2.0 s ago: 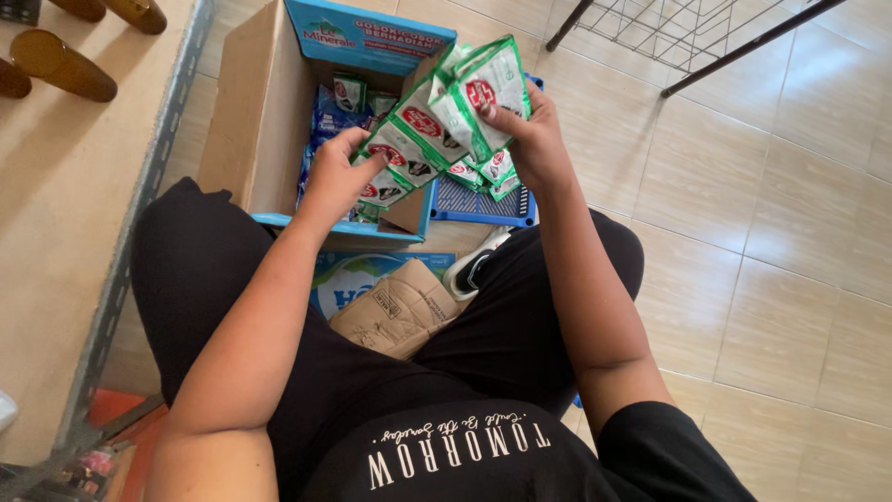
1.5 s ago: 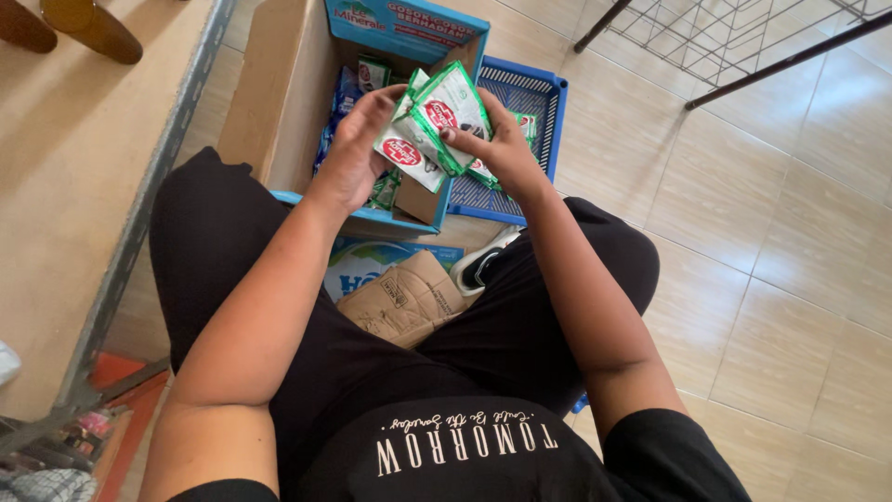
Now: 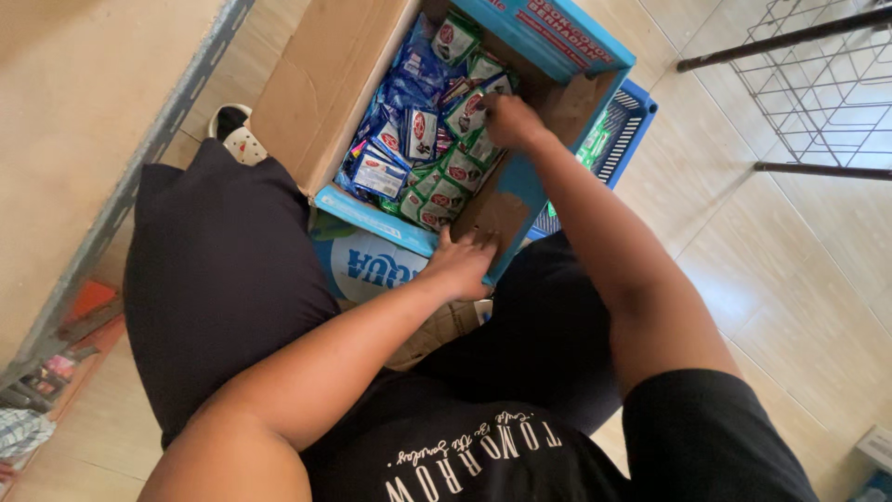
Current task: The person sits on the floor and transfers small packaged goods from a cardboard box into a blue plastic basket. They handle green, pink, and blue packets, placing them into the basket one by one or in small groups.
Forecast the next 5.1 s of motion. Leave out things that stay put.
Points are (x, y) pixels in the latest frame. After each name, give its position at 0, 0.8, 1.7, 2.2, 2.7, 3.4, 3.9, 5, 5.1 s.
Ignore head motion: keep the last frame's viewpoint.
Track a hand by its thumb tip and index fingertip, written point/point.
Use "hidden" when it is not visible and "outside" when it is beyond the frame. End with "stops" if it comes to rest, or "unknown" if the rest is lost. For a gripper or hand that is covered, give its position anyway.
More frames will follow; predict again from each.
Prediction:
blue cardboard box: (446, 125) (447, 115) (448, 107) (438, 110) (438, 122) (457, 131) (452, 130) (470, 101) (467, 102)
long green sachet strip: (468, 132) (481, 118) (454, 133) (506, 44) outside (687, 160) (596, 175) (595, 194) (595, 194)
folded green sachet stack: (454, 38) (454, 38) (454, 38) (454, 38) (454, 38) (454, 38) (454, 38) (469, 66) (453, 69)
left hand: (487, 294)/(496, 234) (476, 263)/(438, 198) (474, 254)/(443, 200) (472, 254)/(452, 201) (486, 260)/(467, 204) (487, 263)/(470, 211) (486, 277)/(469, 223) (469, 261)/(450, 204) (472, 263)/(455, 205)
right hand: (491, 120)/(478, 107) (462, 162)/(464, 158) (478, 153)/(476, 111) (508, 91)/(514, 57) outside (689, 173)/(699, 155) (631, 171)/(641, 156) (470, 66)/(482, 42) (461, 76)/(476, 44)

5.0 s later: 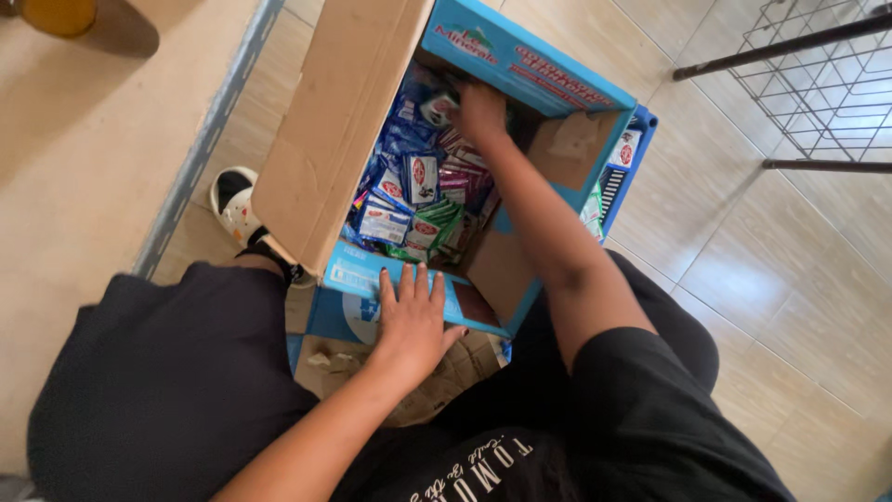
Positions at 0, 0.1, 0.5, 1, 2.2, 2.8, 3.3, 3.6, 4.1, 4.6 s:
blue cardboard box: (446, 160) (442, 162) (438, 173) (430, 180) (448, 167) (447, 169) (449, 202) stops
folded green sachet stack: (442, 107) (425, 116) (627, 112) (629, 180) hidden hidden hidden hidden hidden (592, 193)
pink shampoo sachet bundle: (467, 167) (467, 167) (467, 167) (467, 167) (456, 175) (461, 174) (485, 123) (536, 190) (625, 269) (626, 227)
pink shampoo sachet bundle: hidden hidden hidden hidden hidden hidden (437, 126) (461, 177) (481, 221) (448, 213)
left hand: (460, 331)/(435, 271) (463, 331)/(440, 271) (495, 345)/(479, 283) (500, 358)/(487, 292) (488, 330)/(463, 269) (479, 320)/(452, 262) (439, 219)/(390, 174) (463, 210)/(432, 163) (507, 251)/(510, 228) (476, 248)/(472, 217)
right hand: (443, 108)/(453, 82) (434, 124)/(447, 89) (630, 125)/(647, 99) (644, 175)/(654, 165) (455, 191)/(456, 139) (449, 178)/(461, 150) (470, 137)/(487, 91) (524, 208)/(544, 140) (658, 281)/(678, 233) (642, 224)/(669, 213)

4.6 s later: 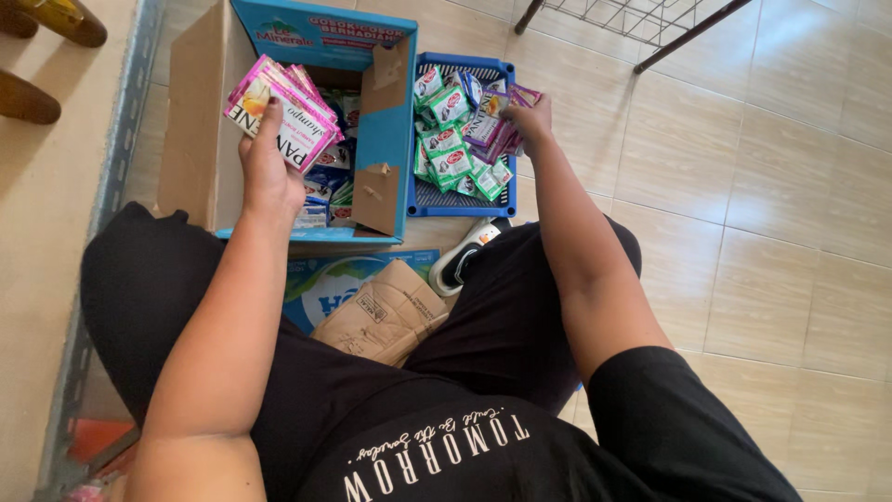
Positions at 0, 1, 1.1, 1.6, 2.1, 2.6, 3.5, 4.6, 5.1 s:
pink shampoo sachet bundle: (499, 123) (462, 131) (457, 133) (457, 133) hidden hidden hidden hidden hidden
pink shampoo sachet bundle: (283, 114) (396, 116) (438, 87) (499, 146) stops
green sachet bundle: hidden hidden hidden hidden hidden (322, 179) (330, 165) (493, 62) (479, 117)
green sachet strip: (340, 192) (340, 192) (340, 192) (340, 192) (340, 192) (340, 192) (333, 190) (342, 94) (315, 143)
left hand: (274, 103)/(275, 91) (362, 122)/(353, 106) (346, 125)/(342, 112) (317, 129)/(316, 121) (345, 226)/(319, 205) (333, 230)/(306, 202) (335, 228)/(308, 197) (301, 105)/(302, 101) (309, 129)/(287, 135)
right hand: (504, 111)/(526, 96) (406, 119)/(403, 94) (444, 88)/(445, 69) (498, 99)/(536, 79) (313, 139)/(302, 128) (361, 185)/(355, 156) (347, 180)/(340, 163) (499, 72)/(492, 43) (493, 112)/(519, 82)

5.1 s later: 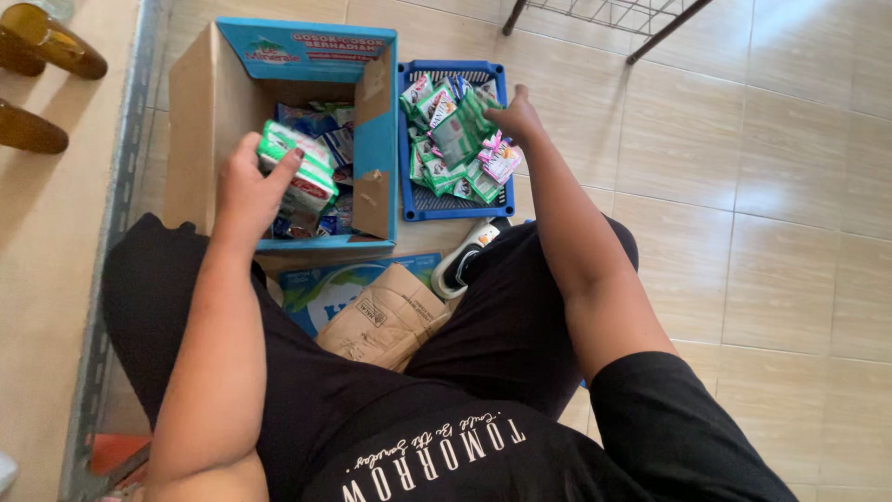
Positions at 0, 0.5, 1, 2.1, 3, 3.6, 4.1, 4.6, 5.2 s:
green sachet bundle: (467, 128) (444, 141) stops
green sachet strip: (298, 167) (315, 145) (416, 122) (379, 161) (357, 127) (478, 79) (470, 95) (462, 109) (462, 109)
left hand: (297, 153)/(276, 160) (353, 153)/(323, 146) (392, 196)/(378, 162) (344, 146)/(359, 131) (325, 136)/(343, 125) (336, 148)/(341, 139) (300, 148)/(305, 141) (310, 153)/(313, 148) (413, 240)/(372, 200)
right hand: (486, 120)/(511, 89) (347, 187)/(339, 160) (476, 69)/(452, 52) (385, 146)/(392, 114) (377, 133)/(385, 95) (495, 78)/(504, 60) (639, 177)/(644, 151) (588, 259)/(589, 248) (546, 122)/(557, 81)

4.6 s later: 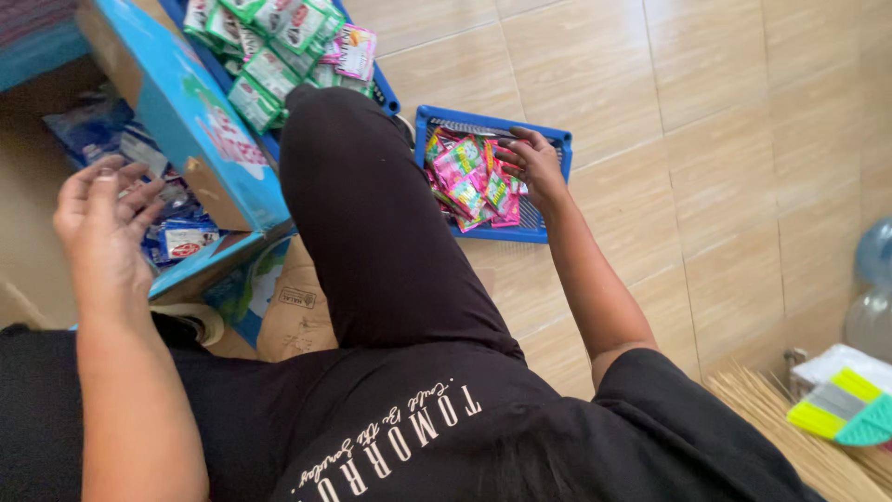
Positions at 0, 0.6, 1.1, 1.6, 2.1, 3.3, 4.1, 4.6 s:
blue cardboard box: (125, 160) (125, 147) (139, 159) (152, 157) (176, 149) (149, 161) (130, 159) (138, 158)
small green sachet stack: hidden hidden (245, 193) (245, 193) (262, 194) (23, 36) (354, 26) (326, 31)
left hand: (107, 175)/(113, 164) (309, 207)/(245, 179) (313, 222)/(245, 187) (317, 239)/(271, 189) (277, 249)/(274, 242) (296, 246)/(243, 198) (322, 245)/(259, 191) (329, 250)/(273, 183)
right hand: (513, 143)/(513, 128) (331, 18)/outside (150, 122)/(116, 116) (227, 134)/(215, 127) (279, 184)/(267, 182) outside (360, 14)/(366, 10) (137, 32)/(105, 23)

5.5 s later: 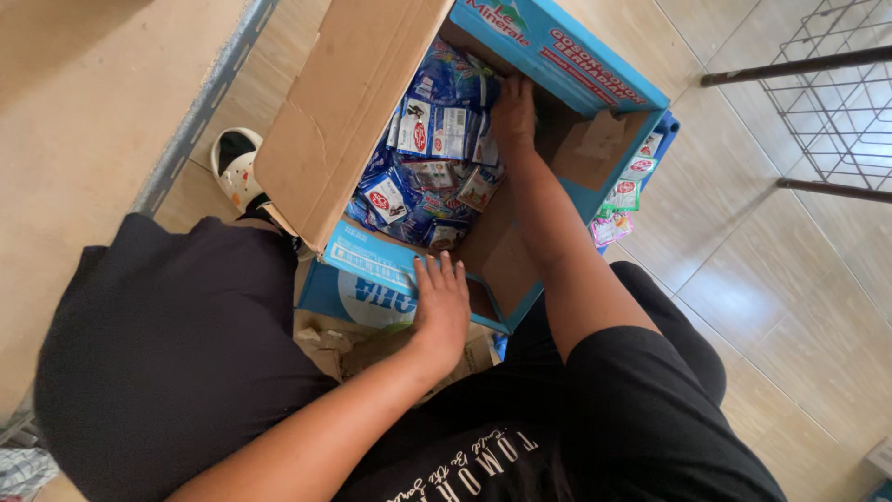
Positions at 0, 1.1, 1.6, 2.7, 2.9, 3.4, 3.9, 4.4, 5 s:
blue cardboard box: (453, 156) (456, 156) (454, 154) (464, 185) (464, 185) (464, 185) (464, 185) (464, 185) (479, 175)
bunch of green and blue sachets: (499, 100) (440, 121) (448, 107) outside outside (647, 263) (632, 252) (671, 183) (619, 173)
left hand: (447, 304)/(457, 258) (448, 304)/(462, 255) (450, 296)/(460, 251) (588, 369)/(619, 273) (592, 430)/(643, 342) (562, 248)/(603, 247) (568, 247)/(571, 238) (547, 288)/(537, 255) (491, 331)/(497, 268)
right hand: (498, 112)/(505, 96) (440, 131)/(460, 91) (455, 133)/(454, 109) outside outside (708, 347)/(707, 301) (680, 336)/(677, 284) (683, 202)/(687, 189) (617, 204)/(641, 205)

